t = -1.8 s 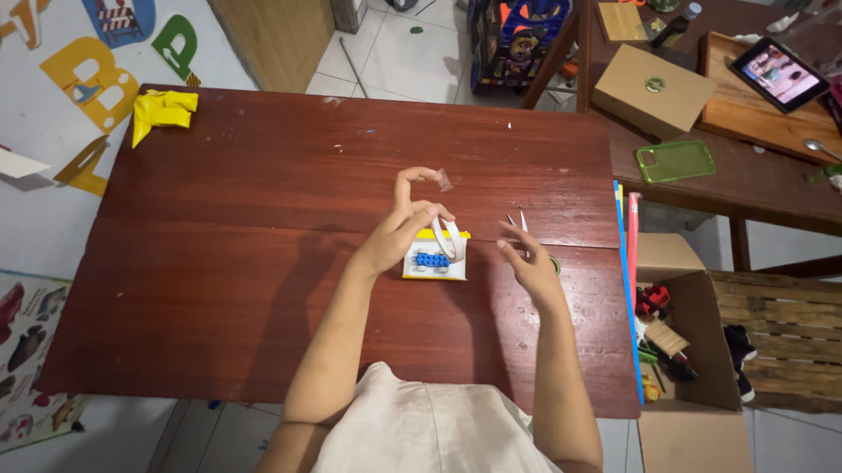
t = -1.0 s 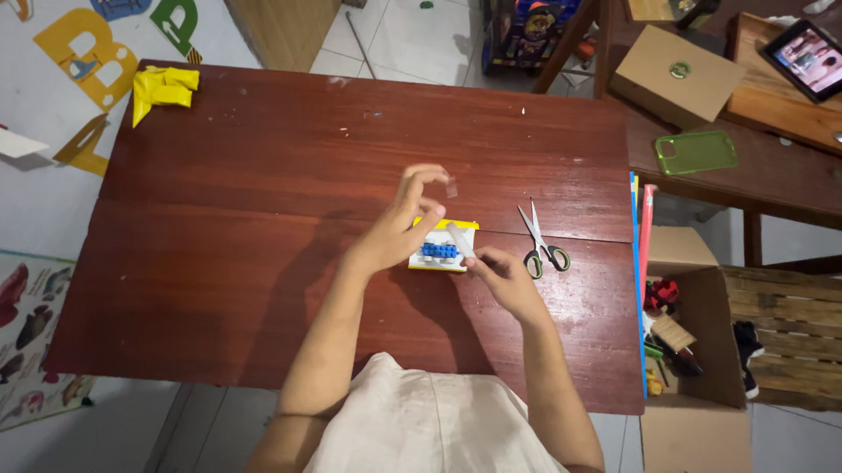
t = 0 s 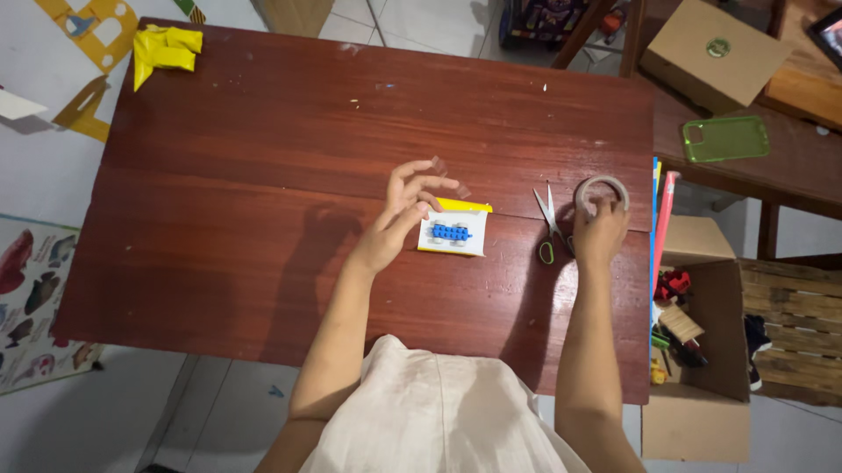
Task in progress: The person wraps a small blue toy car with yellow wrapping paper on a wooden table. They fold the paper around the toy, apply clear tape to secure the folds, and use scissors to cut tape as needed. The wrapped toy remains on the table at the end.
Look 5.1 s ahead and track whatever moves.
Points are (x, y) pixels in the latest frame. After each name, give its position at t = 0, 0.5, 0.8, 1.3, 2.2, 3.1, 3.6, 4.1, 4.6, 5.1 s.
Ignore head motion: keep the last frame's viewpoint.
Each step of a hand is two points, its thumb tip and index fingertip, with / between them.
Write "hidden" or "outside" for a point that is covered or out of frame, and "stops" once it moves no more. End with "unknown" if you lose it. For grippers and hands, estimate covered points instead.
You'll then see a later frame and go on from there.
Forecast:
piece of clear tape: (439, 166) (455, 180) (452, 181) (459, 191) hidden hidden hidden hidden hidden hidden
piece of clear tape: (462, 191) (476, 205) (473, 204) (484, 206) (475, 196) (466, 198) (471, 188) (467, 190) (475, 185) (475, 186)
left hand: (425, 205)/(429, 165) (443, 218)/(447, 180) (439, 216)/(450, 191) (455, 230)/(452, 191) (439, 244)/(432, 197) (444, 243)/(439, 206) (443, 236)/(437, 206) (443, 232)/(433, 207) (442, 225)/(425, 202) (442, 223)/(424, 202)
right hand: (579, 206)/(590, 200) (484, 210)/(482, 204) (477, 213)/(478, 210) (480, 220)/(482, 218) (465, 250)/(483, 199) (463, 247)/(476, 203) (462, 236)/(480, 194) (461, 231)/(475, 192) stops

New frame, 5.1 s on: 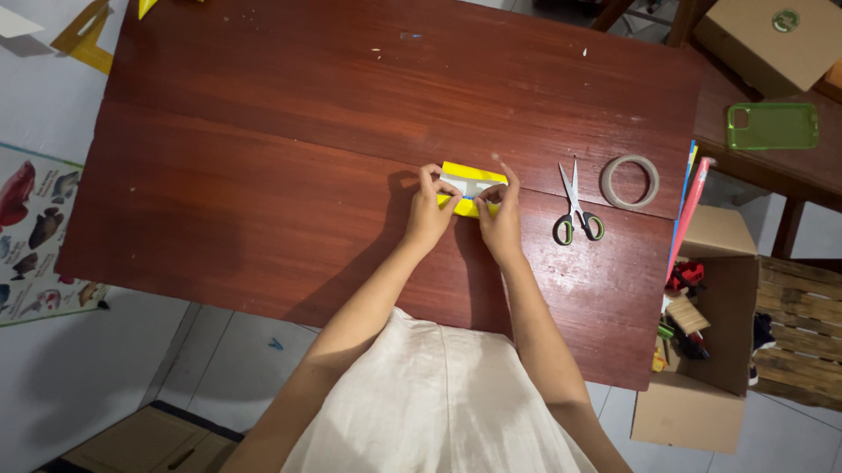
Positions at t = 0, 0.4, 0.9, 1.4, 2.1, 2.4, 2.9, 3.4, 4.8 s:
piece of clear tape: (496, 158) (497, 183) hidden hidden hidden hidden hidden hidden hidden
right hand: (477, 201)/(503, 164) (484, 192)/(497, 171) (480, 191)/(483, 188) (474, 198)/(482, 195) (473, 198)/(482, 194) (470, 199)/(483, 195) (470, 200)/(486, 198) (476, 197)/(491, 191) (473, 195)/(471, 192)

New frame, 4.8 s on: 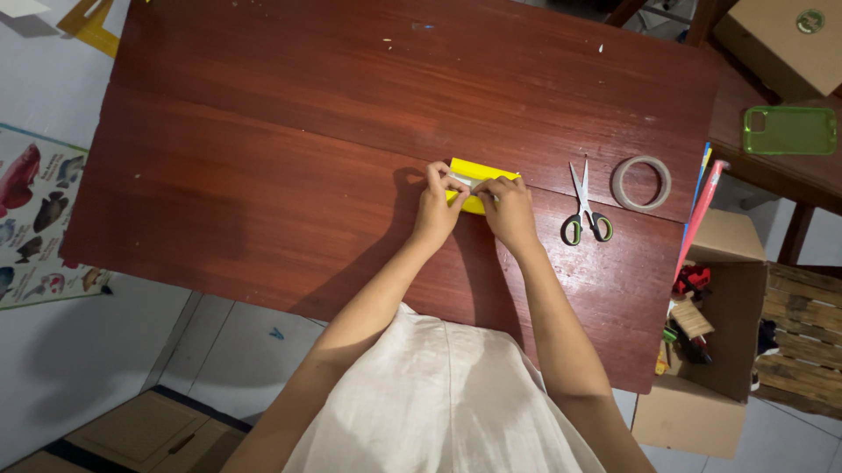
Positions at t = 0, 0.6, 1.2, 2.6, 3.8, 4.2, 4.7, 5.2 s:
left hand: (465, 191)/(448, 170) (461, 189)/(447, 170) (463, 189)/(448, 169) (465, 211)/(455, 174) (461, 210)/(464, 177) (464, 204)/(466, 171) (462, 202)/(459, 165) (462, 208)/(462, 166)
right hand: (480, 194)/(479, 191) (471, 193)/(475, 191) (490, 197)/(488, 195) (476, 215)/(481, 197) stops

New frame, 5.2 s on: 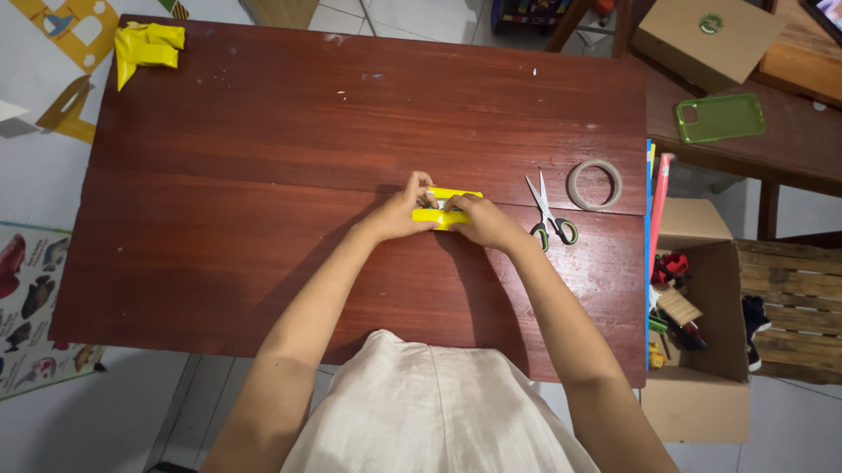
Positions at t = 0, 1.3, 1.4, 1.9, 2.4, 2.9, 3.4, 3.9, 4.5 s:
left hand: (435, 224)/(429, 186) (435, 210)/(425, 177) (435, 210)/(425, 178) (436, 203)/(424, 176) (437, 201)/(428, 172) (440, 212)/(432, 179) (440, 210)/(434, 180) (441, 202)/(432, 177) (449, 192)/(445, 166)
right hand: (453, 228)/(448, 208) (456, 217)/(449, 203) (457, 216)/(450, 203) (457, 210)/(451, 198) (456, 207)/(451, 197) (457, 205)/(449, 196) (455, 216)/(456, 195) stops

